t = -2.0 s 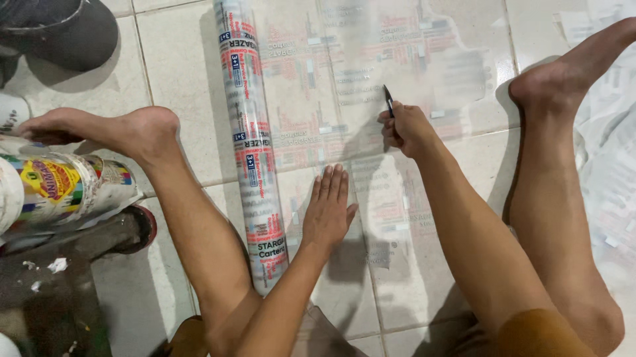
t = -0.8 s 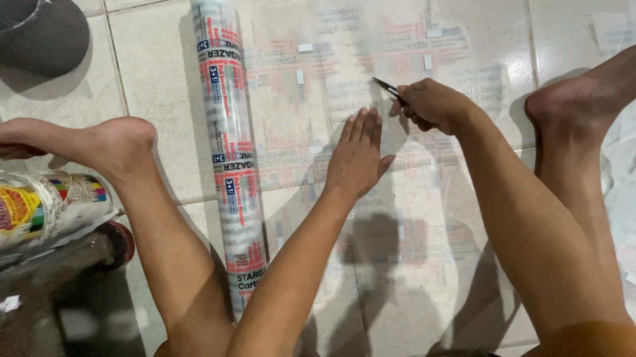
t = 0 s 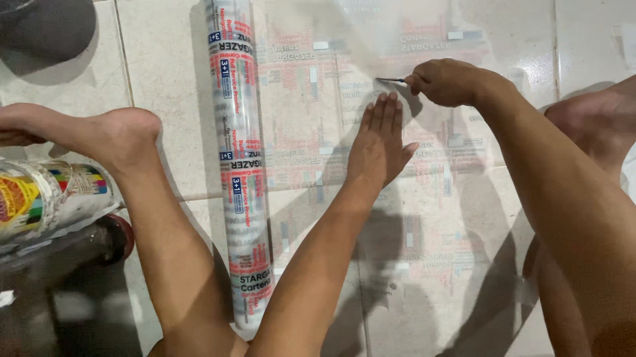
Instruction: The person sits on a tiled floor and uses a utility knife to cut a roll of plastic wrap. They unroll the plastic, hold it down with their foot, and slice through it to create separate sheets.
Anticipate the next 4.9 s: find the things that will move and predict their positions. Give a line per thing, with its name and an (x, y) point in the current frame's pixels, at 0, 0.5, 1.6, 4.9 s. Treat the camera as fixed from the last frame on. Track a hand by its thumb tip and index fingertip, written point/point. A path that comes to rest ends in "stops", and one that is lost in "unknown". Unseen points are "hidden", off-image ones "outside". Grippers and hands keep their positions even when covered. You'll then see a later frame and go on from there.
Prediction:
small dark cutting snips: (395, 80) (374, 78) (348, 39) outside
translucent printed plastic sheet: (457, 164) (457, 164) (457, 164) outside
right hand: (409, 82)/(420, 105) (388, 82)/(391, 108) (369, 49)/(378, 71) outside

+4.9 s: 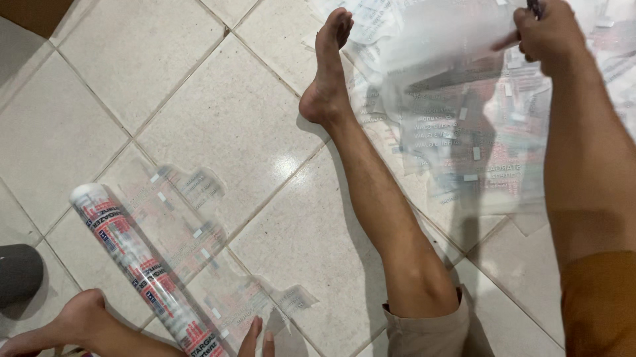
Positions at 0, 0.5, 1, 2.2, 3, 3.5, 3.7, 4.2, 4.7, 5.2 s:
small dark cutting snips: (535, 8) (574, 27) (583, 174) (377, 207) (337, 326) (320, 315) (318, 310) (313, 308) (292, 293) (268, 267)
roll of printed plastic wrap: (151, 278) (151, 278) (152, 281) (168, 261) (165, 270) (174, 274) stops
translucent printed plastic sheet: (462, 50) (482, 95) (482, 95) hidden hidden hidden hidden hidden hidden hidden
translucent printed plastic sheet: hidden hidden hidden (278, 166) (298, 176) stops
right hand: (519, 19)/(516, 28) (570, 39)/(570, 45) (541, 176)/(543, 185) (377, 221)/(392, 233) (340, 333)/(337, 334) (326, 320)/(320, 332) (324, 314)/(322, 327) (323, 315)/(323, 330) (300, 297)/(303, 313) (276, 270)/(279, 287)

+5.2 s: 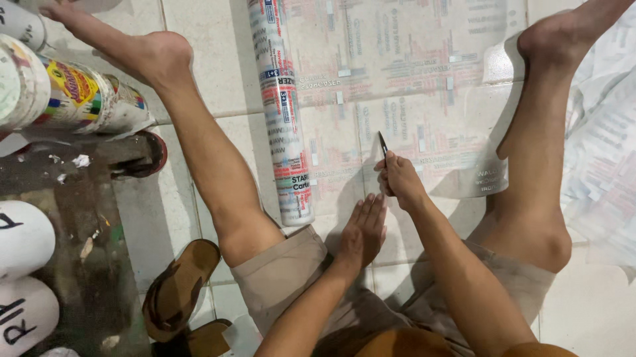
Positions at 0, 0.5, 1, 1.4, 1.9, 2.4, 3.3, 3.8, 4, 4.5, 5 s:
small dark cutting snips: (384, 150) (381, 107) (375, 63) (371, 23) outside outside (488, 79) (482, 93) (460, 99) (445, 99) outside
translucent printed plastic sheet: (435, 91) (435, 91) (435, 91) (435, 91) (435, 91) (435, 91) (418, 73) (417, 78) (412, 78) (405, 81) (563, 77)
left hand: (386, 233)/(386, 209) (388, 233)/(388, 209) (390, 237)/(387, 207) (400, 228)/(393, 187) (403, 197)/(393, 165) (400, 197)/(391, 175) (406, 214)/(393, 185) (378, 178)/(369, 165) (368, 177)/(359, 166) (359, 184)/(348, 172) (537, 227)/(528, 207)
right hand: (392, 157)/(378, 174) (390, 116)/(374, 131) (385, 71)/(372, 90) (381, 31)/(369, 46) outside outside/(471, 20) outside outside outside outside outside

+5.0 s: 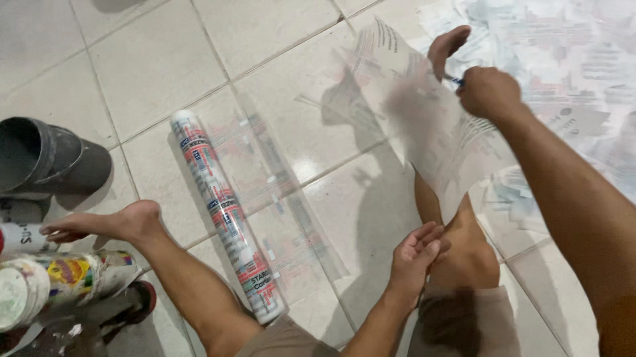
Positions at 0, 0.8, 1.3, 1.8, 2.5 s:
small dark cutting snips: (455, 81) (546, 133) (338, 252) (405, 204) (425, 202)
roll of printed plastic wrap: (226, 215) (223, 205) (220, 199) (233, 191) (215, 207)
translucent printed plastic sheet: (422, 119) (610, 120) hidden hidden hidden
left hand: (438, 248)/(435, 231) (290, 291)/(278, 274) (289, 301)/(267, 278) (301, 298)/(283, 271) (293, 290)/(269, 272)
right hand: (462, 96)/(471, 97) (540, 141)/(529, 149) (338, 265)/(343, 267) (413, 63)/(447, 56) (421, 218)/(436, 210)

